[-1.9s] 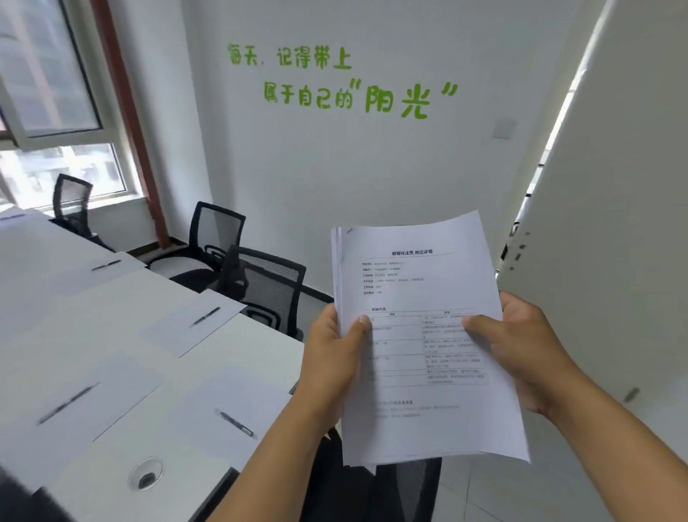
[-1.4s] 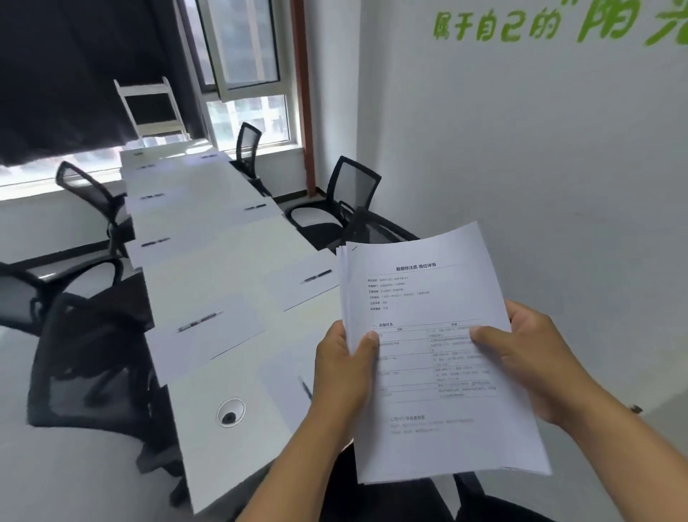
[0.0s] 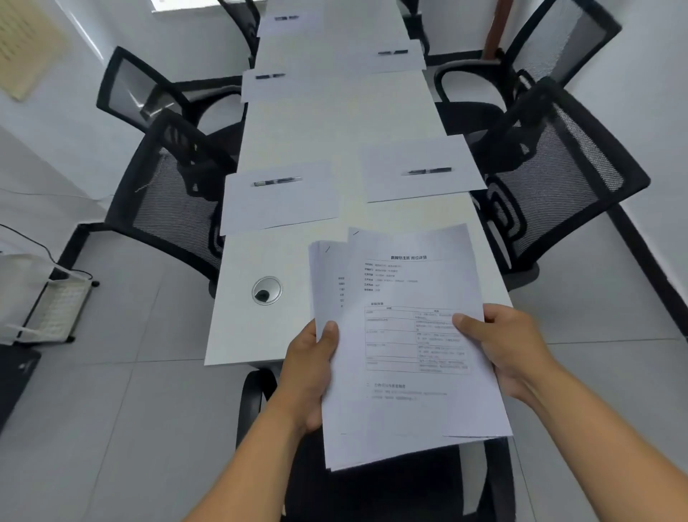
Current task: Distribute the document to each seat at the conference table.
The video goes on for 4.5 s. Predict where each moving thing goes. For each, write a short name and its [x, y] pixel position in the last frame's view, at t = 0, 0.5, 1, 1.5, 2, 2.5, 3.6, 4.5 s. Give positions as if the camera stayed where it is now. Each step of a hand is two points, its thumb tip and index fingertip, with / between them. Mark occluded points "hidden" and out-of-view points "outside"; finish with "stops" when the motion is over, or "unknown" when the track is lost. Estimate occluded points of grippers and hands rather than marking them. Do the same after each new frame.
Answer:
stack of printed documents: [396, 353] [332, 341] [322, 335] [323, 341] [336, 336] [343, 332] hidden hidden
stapled printed document: [423, 332] [426, 317] [437, 317] [433, 313] [438, 316] [438, 273] stops
left hand: [333, 323]/[348, 316] [290, 318]/[304, 309] [268, 321]/[282, 311] [267, 324]/[280, 316] [279, 316]/[293, 310] [277, 300]/[295, 294] unknown
right hand: [454, 317]/[451, 318] [445, 304]/[457, 312] [450, 301]/[458, 309] [443, 297]/[452, 302] [438, 292]/[463, 292] [384, 287]/[382, 293] unknown

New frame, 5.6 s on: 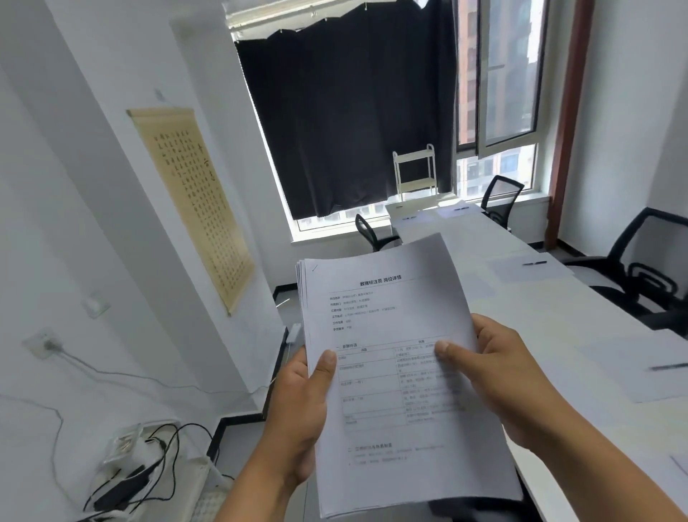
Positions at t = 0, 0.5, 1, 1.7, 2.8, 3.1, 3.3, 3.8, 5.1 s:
stack of printed documents: [400, 375] [370, 299] [430, 294] [475, 326] [491, 388] [480, 371] [485, 368] [495, 364] [500, 361]
stapled printed document: hidden hidden hidden hidden [519, 437] [537, 454] [559, 464] [568, 472] [570, 466]
left hand: [330, 353]/[343, 344] [332, 273]/[343, 271] [402, 270]/[412, 270] [463, 297]/[471, 303] [489, 355]/[495, 366] [487, 352]/[492, 362] [487, 346]/[492, 356] [490, 338]/[494, 348] [493, 333]/[500, 343]
right hand: [443, 344]/[436, 332] [406, 284]/[405, 277] [465, 286]/[468, 280] [507, 328]/[516, 336] [534, 416]/[529, 428] [556, 435]/[553, 444] [576, 447]/[568, 449] [589, 457]/[579, 461] [577, 432]/[596, 456]

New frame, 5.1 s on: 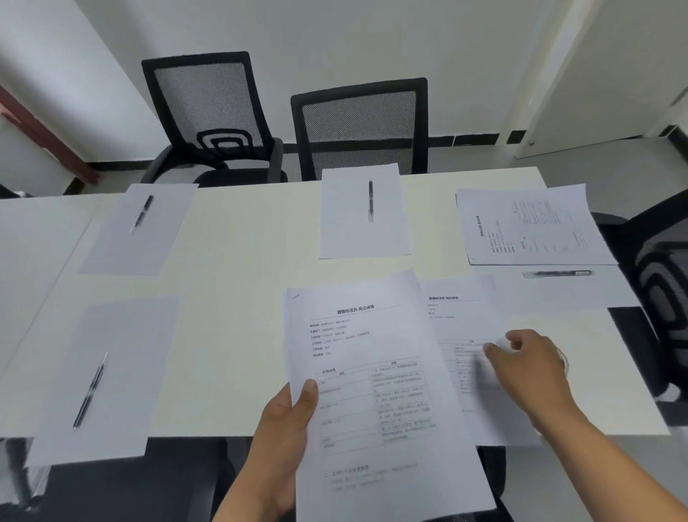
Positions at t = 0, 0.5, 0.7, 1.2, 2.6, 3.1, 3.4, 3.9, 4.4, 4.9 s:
stack of printed documents: [378, 398] [359, 395] [343, 395] [284, 418] hidden outside outside [15, 469] [53, 430] [16, 415]
stapled printed document: [473, 361] [427, 318] stops
left hand: [315, 381]/[331, 375] [281, 375]/[301, 363] [262, 371]/[286, 358] [167, 396]/[209, 379] unknown
right hand: [488, 343]/[505, 337] [432, 301]/[443, 356] [399, 312]/[438, 348] [336, 353]/[359, 354] unknown

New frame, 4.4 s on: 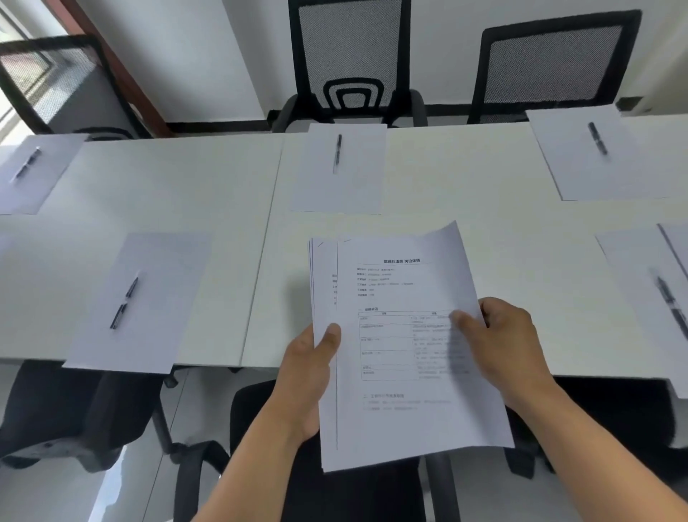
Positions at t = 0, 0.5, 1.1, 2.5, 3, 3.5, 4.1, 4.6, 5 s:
stack of printed documents: [392, 353] [337, 339] [332, 335] [343, 358] [322, 399] outside hidden hidden outside
stapled printed document: [417, 339] [429, 322] [446, 319] [458, 265] stops
left hand: [336, 324]/[350, 317] [305, 314]/[319, 306] [282, 318]/[295, 307] [278, 342]/[297, 328] [215, 376]/[251, 350] outside/[100, 480] unknown
right hand: [459, 312]/[485, 336] [464, 297]/[482, 308] [481, 294]/[494, 309] [433, 288]/[424, 295] [388, 362]/[384, 347] [381, 511]/[412, 508] unknown

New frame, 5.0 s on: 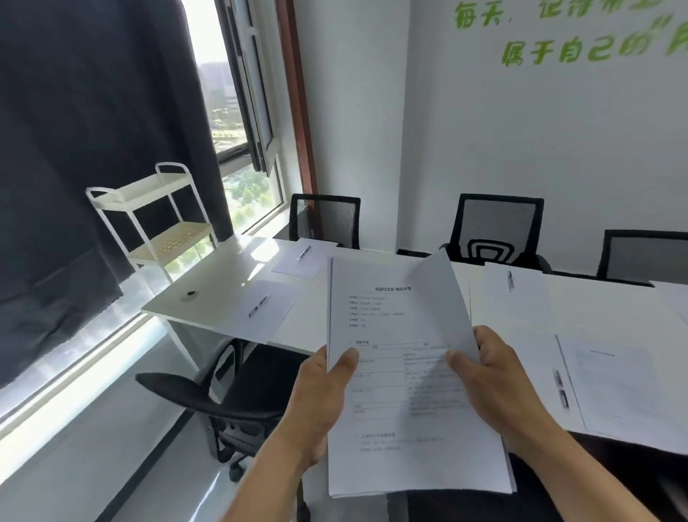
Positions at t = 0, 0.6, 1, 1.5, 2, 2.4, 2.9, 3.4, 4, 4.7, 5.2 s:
stack of printed documents: [409, 373] [325, 359] [350, 317] [368, 311] [369, 339] [365, 346] [350, 345] [354, 346] [359, 346] [366, 328] [359, 304]
stapled printed document: hidden hidden hidden hidden [390, 379] [389, 388] [423, 380] [448, 378] [453, 385] [447, 376] [447, 356]
left hand: [352, 348]/[364, 342] [283, 336]/[294, 334] [321, 298]/[329, 300] [340, 292]/[349, 297] [347, 316]/[357, 322] [346, 324]/[355, 331] [337, 325]/[345, 331] [335, 326]/[344, 331] [339, 325]/[347, 331] [344, 308]/[352, 313] [333, 288]/[342, 293]
right hand: [450, 349]/[449, 347] [363, 342]/[360, 338] [381, 305]/[385, 299] [397, 303]/[399, 308] [406, 335]/[405, 346] [407, 342]/[409, 352] [435, 342]/[434, 353] [459, 341]/[455, 347] [463, 347]/[461, 357] [440, 331]/[452, 333] [392, 290]/[392, 306]

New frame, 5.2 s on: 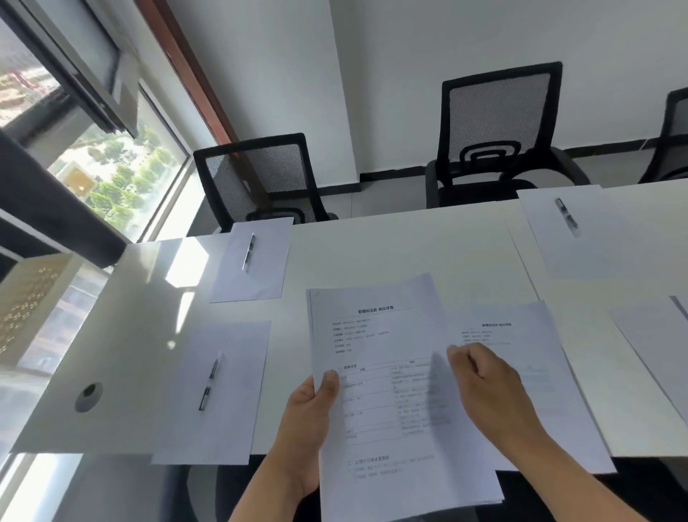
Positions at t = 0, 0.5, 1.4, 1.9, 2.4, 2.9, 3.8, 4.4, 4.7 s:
stack of printed documents: [398, 395] [332, 400] [188, 407] [188, 413] [182, 418] [146, 409] [139, 404] stops
stapled printed document: hidden hidden hidden hidden [205, 410] [241, 395] [266, 388] stops
left hand: [335, 373]/[353, 371] [266, 384]/[287, 378] [141, 389]/[164, 386] [141, 397]/[164, 395] [146, 400]/[167, 398] [124, 390]/[144, 386] [97, 391]/[118, 384] [98, 391]/[118, 383] [98, 385]/[116, 377]
right hand: [452, 348]/[460, 381] [376, 357]/[400, 376] [228, 382]/[225, 399] [229, 388]/[230, 391] [235, 387]/[238, 393] [268, 378]/[270, 384] [289, 374]/[296, 379] [285, 375]/[292, 384] [282, 380]/[305, 374]

